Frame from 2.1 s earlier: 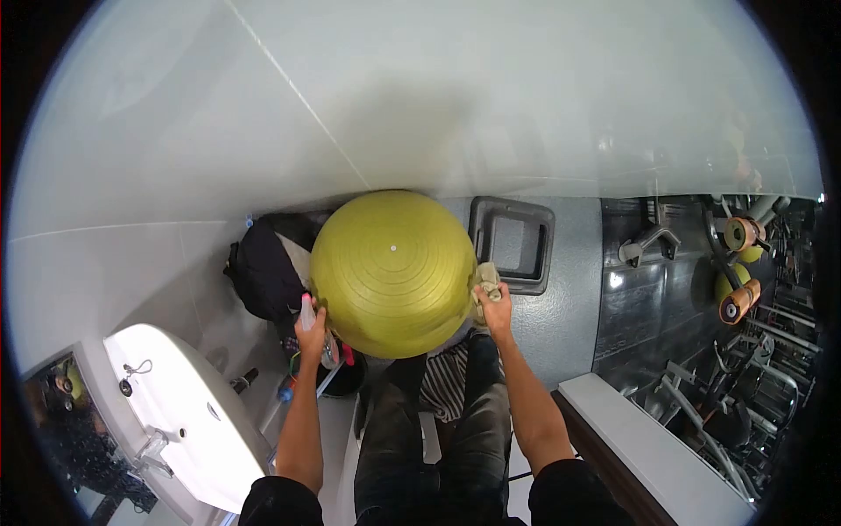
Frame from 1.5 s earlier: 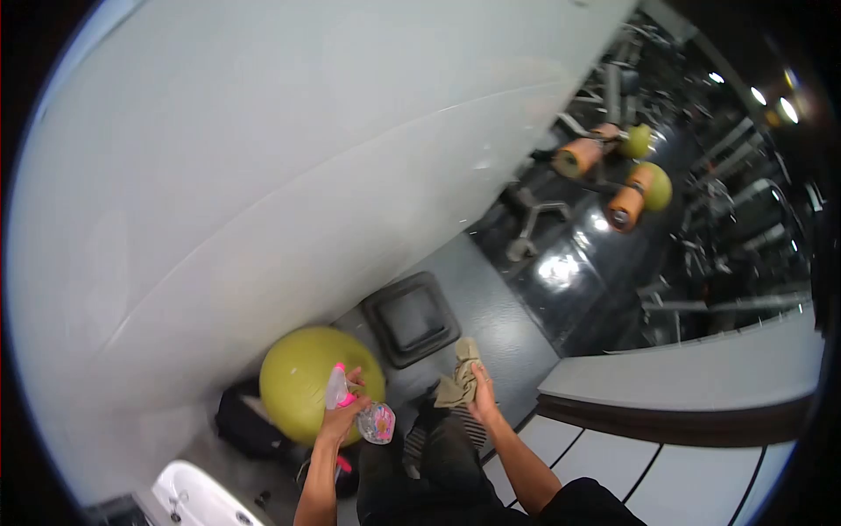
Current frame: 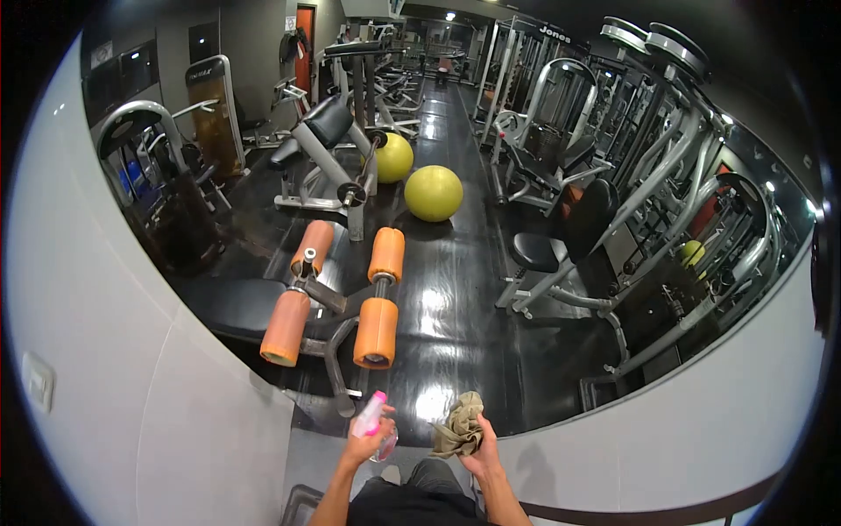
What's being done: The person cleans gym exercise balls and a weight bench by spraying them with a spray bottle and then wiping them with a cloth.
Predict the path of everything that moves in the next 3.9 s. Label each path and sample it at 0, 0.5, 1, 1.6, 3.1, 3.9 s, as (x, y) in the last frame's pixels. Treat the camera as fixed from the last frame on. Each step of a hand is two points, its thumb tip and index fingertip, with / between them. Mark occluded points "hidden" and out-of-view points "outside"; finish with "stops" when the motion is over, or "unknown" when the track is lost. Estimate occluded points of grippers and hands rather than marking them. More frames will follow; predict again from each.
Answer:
clear spray bottle with pink nozzle: (377, 426) (411, 309) (422, 234) (419, 183) (437, 159) (446, 206)
beige cloth: (459, 425) (467, 322) (480, 238) (486, 194) (476, 147) (434, 160)
left hand: (392, 422)/(391, 409) (425, 309)/(424, 301) (434, 231)/(429, 228) (424, 180)/(420, 182) (438, 158)/(435, 157) (440, 203)/(437, 208)
right hand: (477, 414)/(463, 410) (476, 313)/(470, 309) (486, 233)/(483, 230) (492, 190)/(490, 191) (477, 142)/(474, 146) (437, 161)/(434, 160)

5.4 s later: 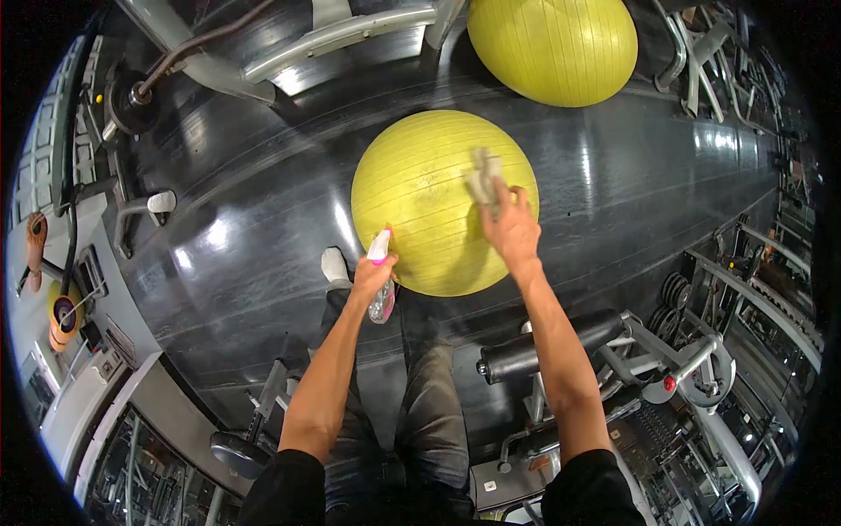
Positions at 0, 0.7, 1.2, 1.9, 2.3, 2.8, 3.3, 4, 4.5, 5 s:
clear spray bottle with pink nozzle: (380, 274) (387, 296) (417, 288) (409, 266) (406, 261) (397, 259) (409, 247) (405, 260) (400, 283) (395, 294)
beige cloth: (485, 179) (440, 192) (415, 216) (419, 213) (473, 183) (537, 188) (457, 210) (519, 193) (451, 203) (415, 198)
yellow exercise ball: (444, 203) (447, 214) (461, 207) (457, 198) (453, 196) (446, 195) (456, 190) (453, 198) (450, 209) (449, 213)
left hand: (397, 258)/(387, 244) (402, 284)/(389, 262) (431, 284)/(420, 259) (421, 261)/(410, 232) (418, 255)/(396, 228) (408, 240)/(404, 238) (423, 233)/(400, 213) (417, 253)/(400, 232) (409, 277)/(393, 254) (406, 284)/(399, 272)
right hand: (485, 208)/(492, 185) (454, 219)/(440, 195) (430, 236)/(420, 222) (442, 230)/(430, 215) (468, 219)/(465, 192) (537, 190)/(538, 174) (474, 230)/(467, 212) (527, 201)/(531, 183) (459, 238)/(444, 219) (424, 232)/(414, 217)

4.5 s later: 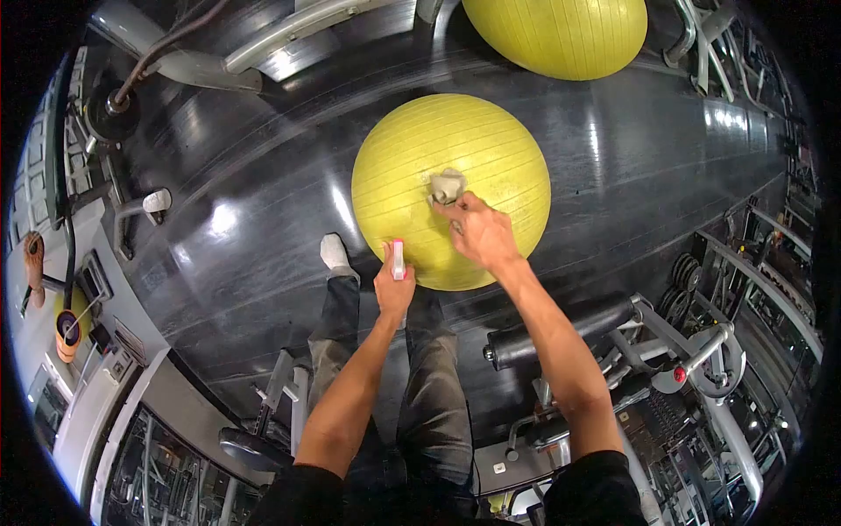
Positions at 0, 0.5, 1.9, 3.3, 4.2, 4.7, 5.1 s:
clear spray bottle with pink nozzle: (398, 274) (393, 285) (341, 257) (326, 247) (218, 350) (188, 472) (158, 497)
beige cloth: (447, 188) (408, 183) (545, 188) hidden hidden hidden hidden
yellow exercise ball: (451, 191) (451, 196) (432, 195) (427, 200) (366, 261) (306, 433) (141, 464)
left hand: (407, 267)/(390, 243) (405, 274)/(397, 261) (350, 231)/(341, 222) (328, 212)/(336, 218) (208, 314)/(209, 293) (165, 460)/(144, 420) (128, 482)/(114, 455)
right hand: (457, 227)/(440, 207) (419, 220)/(408, 204) (549, 196)/(549, 182) (532, 175)/(528, 179) (571, 216)/(549, 215) (695, 303)/(643, 268) (771, 304)/(566, 156)

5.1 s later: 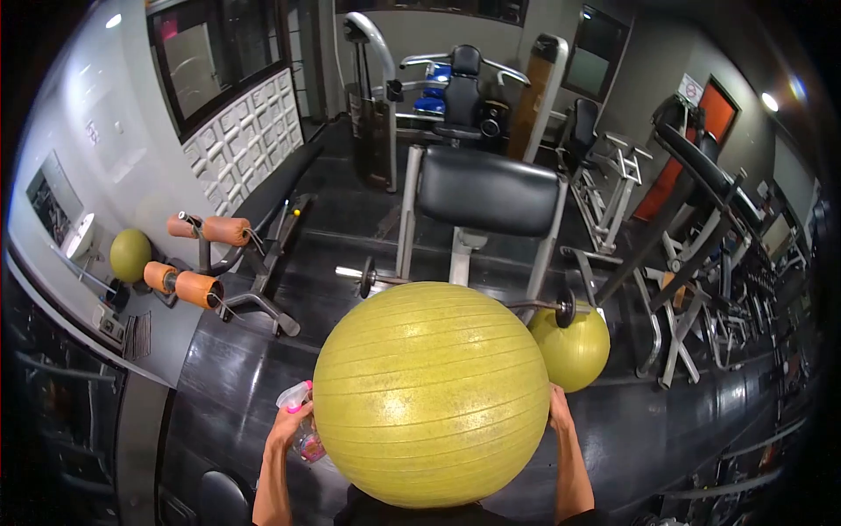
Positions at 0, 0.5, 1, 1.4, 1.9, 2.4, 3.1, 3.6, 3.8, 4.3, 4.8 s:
clear spray bottle with pink nozzle: (304, 426) (239, 409) (196, 406) (192, 413) (163, 412) (109, 379) (89, 326) (91, 307) (88, 295) (89, 271) (97, 243)
yellow exercise ball: (431, 393) (354, 356) (277, 324) (238, 306) (187, 306) (145, 304) (126, 272) (123, 255) (119, 249) (119, 242) (126, 233)
left hand: (313, 400)/(312, 387) (242, 384)/(241, 372) (196, 388)/(192, 377) (189, 399)/(189, 398) (156, 399)/(163, 400) (105, 364)/(105, 363) (88, 314)/(90, 313) (91, 296)/(95, 296) (89, 285)/(93, 285) (90, 265)/(95, 267) (101, 239)/(105, 242)
right hand: (545, 378)/(533, 379) (474, 318)/(467, 322) (371, 252)/(371, 266) (295, 218)/(301, 228) (223, 219)/(229, 227) (187, 237)/(194, 243) (167, 222)/(173, 228) (151, 207)/(156, 212) (145, 206)/(150, 211) (138, 212)/(146, 217) (141, 215)/(146, 221)

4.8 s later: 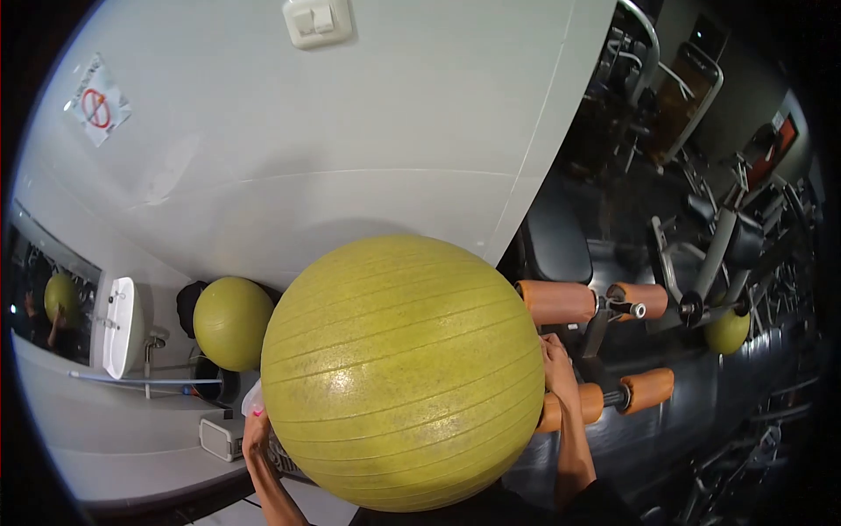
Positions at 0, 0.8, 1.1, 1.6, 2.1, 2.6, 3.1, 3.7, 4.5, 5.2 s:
clear spray bottle with pink nozzle: (259, 413) (246, 351) (248, 358) (248, 348) (267, 347) (262, 349) (249, 342) (270, 354) (458, 504) (626, 494)
beige cloth: hidden hidden hidden hidden (361, 337) (361, 348) (345, 355) (405, 453) (489, 492) (625, 472)
yellow exercise ball: (403, 373) (354, 374) (345, 382) (321, 353) (315, 334) (314, 334) (319, 332) (319, 332) (319, 332) hidden
left hand: (272, 402)/(276, 394) (255, 346)/(261, 341) (258, 358)/(261, 357) (253, 339)/(257, 337) (274, 336)/(272, 333) (268, 339)/(268, 336) (256, 336)/(257, 327) (281, 347)/(286, 336) (479, 511)/(492, 504) (624, 505)/(638, 496)
right hand: (537, 339)/(532, 343) (453, 402)/(449, 402) (419, 420)/(416, 418) (384, 358)/(390, 357) (350, 329)/(365, 335) (352, 335)/(368, 339) (345, 348)/(358, 346) (416, 454)/(434, 448) (496, 502)/(510, 490) (619, 489)/(623, 475)

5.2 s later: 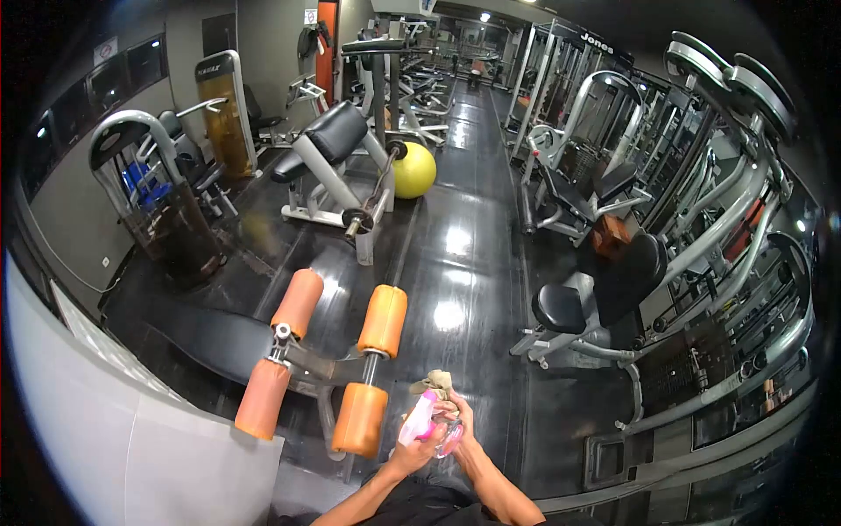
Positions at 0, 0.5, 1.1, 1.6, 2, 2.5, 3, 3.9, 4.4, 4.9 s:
clear spray bottle with pink nozzle: (431, 425) (421, 316) (441, 232) (444, 178) (448, 156) (454, 145) (442, 146) (444, 146) (429, 174) (419, 182)
beige cloth: (435, 388) (493, 331) (519, 249) (517, 206) (515, 194) (521, 162) (503, 143) (430, 135) (417, 147) (425, 156)
left hand: (445, 427)/(444, 407) (428, 308)/(426, 300) (444, 224)/(441, 221) (446, 172)/(445, 174) (450, 150)/(446, 149) (453, 139)/(452, 142) (441, 142)/(440, 145) (442, 145)/(442, 146) (421, 172)/(418, 177) (409, 178)/(406, 183)
right hand: (453, 396)/(439, 389) (506, 317)/(498, 310) (529, 239)/(520, 236) (525, 200)/(518, 198) (523, 188)/(518, 188) (525, 157)/(521, 157) (507, 137)/(502, 139) (429, 132)/(429, 135) (411, 145)/(409, 144) (412, 151)/(416, 159)

